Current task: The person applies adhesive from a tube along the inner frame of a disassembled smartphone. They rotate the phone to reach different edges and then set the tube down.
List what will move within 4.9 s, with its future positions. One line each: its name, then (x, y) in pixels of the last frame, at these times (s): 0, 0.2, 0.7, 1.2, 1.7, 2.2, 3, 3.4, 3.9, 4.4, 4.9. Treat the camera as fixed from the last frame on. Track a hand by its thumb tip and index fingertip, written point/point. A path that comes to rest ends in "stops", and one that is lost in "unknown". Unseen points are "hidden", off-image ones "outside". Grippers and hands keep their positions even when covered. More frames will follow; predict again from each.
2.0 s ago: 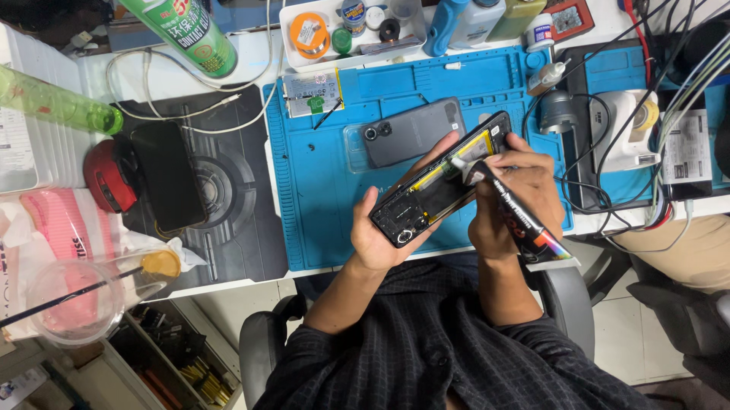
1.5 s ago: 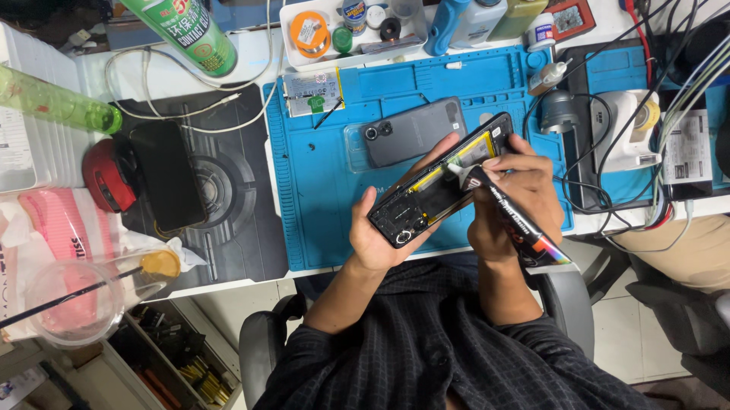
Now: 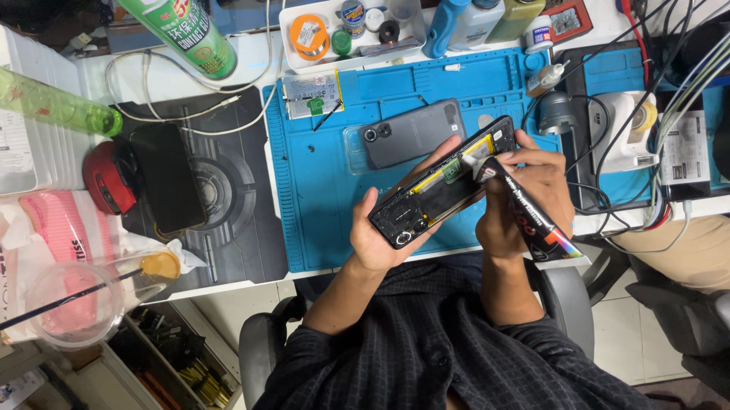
black adhesive tube: (529, 212) (535, 206) (539, 205) (532, 208) (537, 205) (538, 206) (539, 208) (543, 208) (549, 202) stops
right hand: (487, 171)/(503, 170) (497, 162)/(508, 163) (498, 160)/(510, 162) (494, 163)/(507, 164) (501, 157)/(514, 163) (501, 158)/(514, 164) (500, 163)/(516, 166) (503, 161)/(518, 167) (509, 155)/(521, 165) (510, 160)/(522, 168) (514, 158)/(526, 167)

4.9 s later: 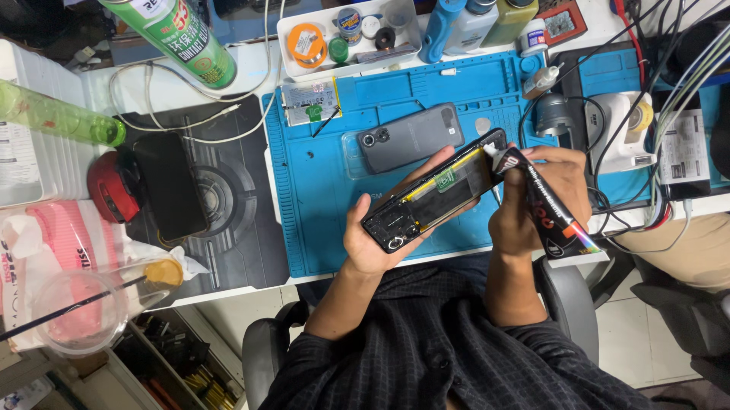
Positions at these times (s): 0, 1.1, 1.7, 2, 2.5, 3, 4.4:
black adhesive tube: (546, 204) (548, 205) (551, 200) (556, 198) (550, 203) (559, 201) (563, 203)
right hand: (508, 160)/(520, 168) (510, 162)/(522, 172) (513, 156)/(525, 164) (517, 154)/(530, 164) (513, 162)/(525, 170) (520, 157)/(533, 165) (524, 161)/(536, 169)

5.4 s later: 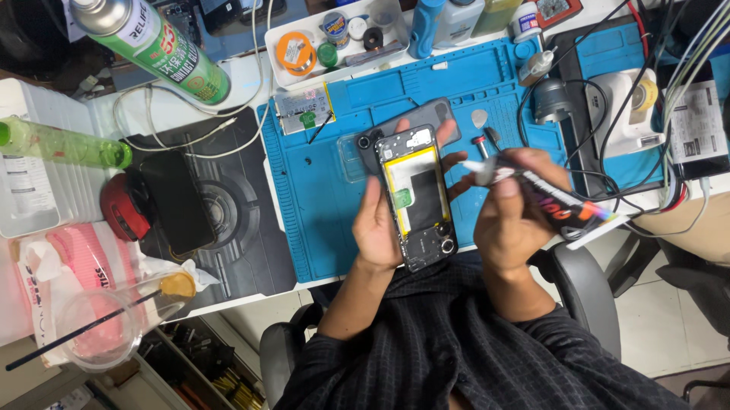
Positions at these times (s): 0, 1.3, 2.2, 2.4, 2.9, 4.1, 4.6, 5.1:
black adhesive tube: (550, 202) (466, 219) (466, 220) (471, 218) (468, 220) (473, 218) (476, 217) (483, 211)
left hand: (364, 172)/(405, 119) (383, 186)/(427, 134) stops
right hand: (504, 181)/(524, 156) (428, 192)/(448, 183) (429, 191)/(446, 187) (433, 188)/(453, 181) (432, 189)/(452, 185) (436, 190)/(453, 181) (440, 186)/(456, 179) (449, 176)/(468, 173)

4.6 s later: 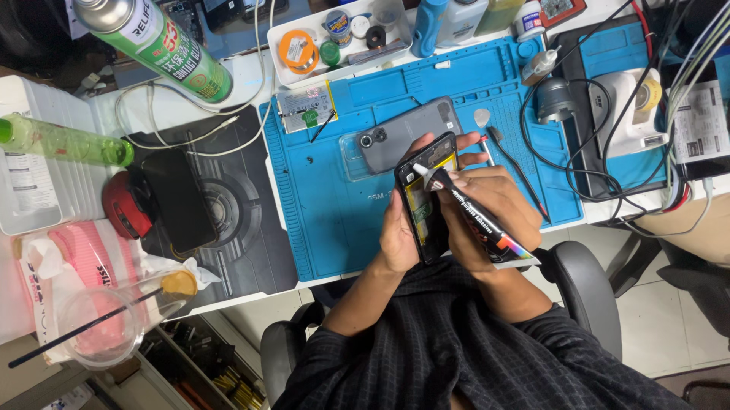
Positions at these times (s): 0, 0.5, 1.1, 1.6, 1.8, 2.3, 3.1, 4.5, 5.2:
black adhesive tube: (477, 219) (484, 212) (480, 215) (484, 212) (483, 212) (485, 212) (495, 204) (498, 200) (498, 199)
right hand: (441, 187)/(457, 181) (450, 177)/(469, 174) (446, 183)/(462, 179) (451, 177)/(468, 177) (451, 179)/(465, 177) (455, 176)/(469, 176) (461, 170)/(479, 171) (466, 165)/(485, 166) (467, 166)/(487, 167)

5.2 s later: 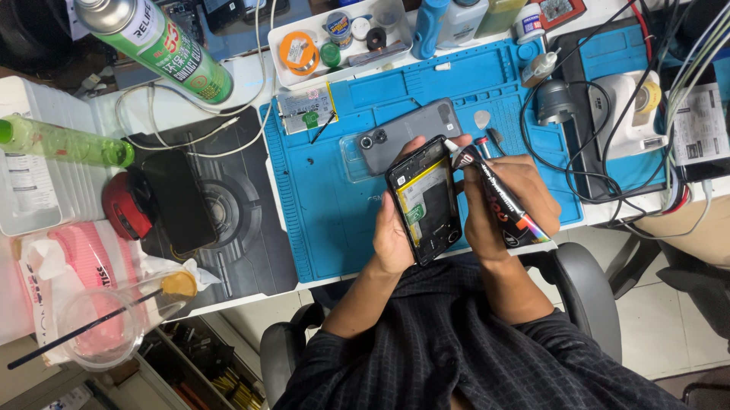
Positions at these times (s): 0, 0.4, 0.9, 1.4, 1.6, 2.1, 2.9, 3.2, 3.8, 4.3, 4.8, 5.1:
opened black smartphone: (424, 199) (426, 200) (410, 194) (383, 173) (403, 188) (412, 189) (445, 166) stops
black adhesive tube: (498, 198) (497, 201) (539, 197) (515, 180) (544, 154) (571, 91) (478, 222) (477, 225) (481, 223) (481, 228) (485, 222) (486, 221)
left hand: (379, 191)/(423, 137) (381, 191)/(424, 137) (349, 183)/(393, 120) (324, 186)/(344, 119) (348, 193)/(396, 123) (343, 192)/(429, 137) (393, 159)/(460, 115) (396, 162)/(466, 111) (402, 165)/(467, 112) (401, 165)/(466, 112) stops
right hand: (467, 166)/(488, 166) (468, 166)/(489, 167) (507, 172)/(524, 168) (506, 160)/(470, 155) (541, 128)/(500, 122) (551, 70)/(522, 71) (432, 210)/(442, 192) (432, 214)/(443, 197) (439, 213)/(450, 195) (439, 218)/(447, 199) (441, 209)/(452, 194) (442, 209)/(453, 193)

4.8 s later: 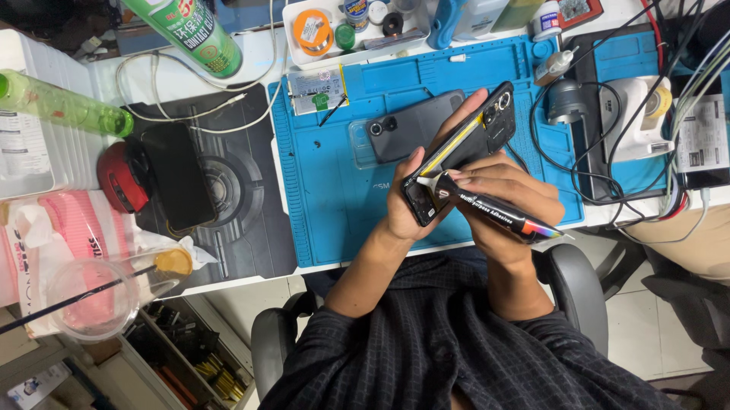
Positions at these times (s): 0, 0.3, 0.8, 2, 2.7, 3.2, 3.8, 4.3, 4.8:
black adhesive tube: (493, 211) (494, 210) (499, 208) (505, 207) (510, 201) (508, 203) (517, 197) (518, 200) (534, 190)
right hand: (448, 195)/(462, 179) (449, 195)/(463, 179) (454, 189)/(470, 178) (458, 189)/(474, 177) (462, 179)/(481, 169) (462, 182)/(479, 175) (474, 171)/(492, 167) (471, 174)/(490, 170) (482, 164)/(502, 160)

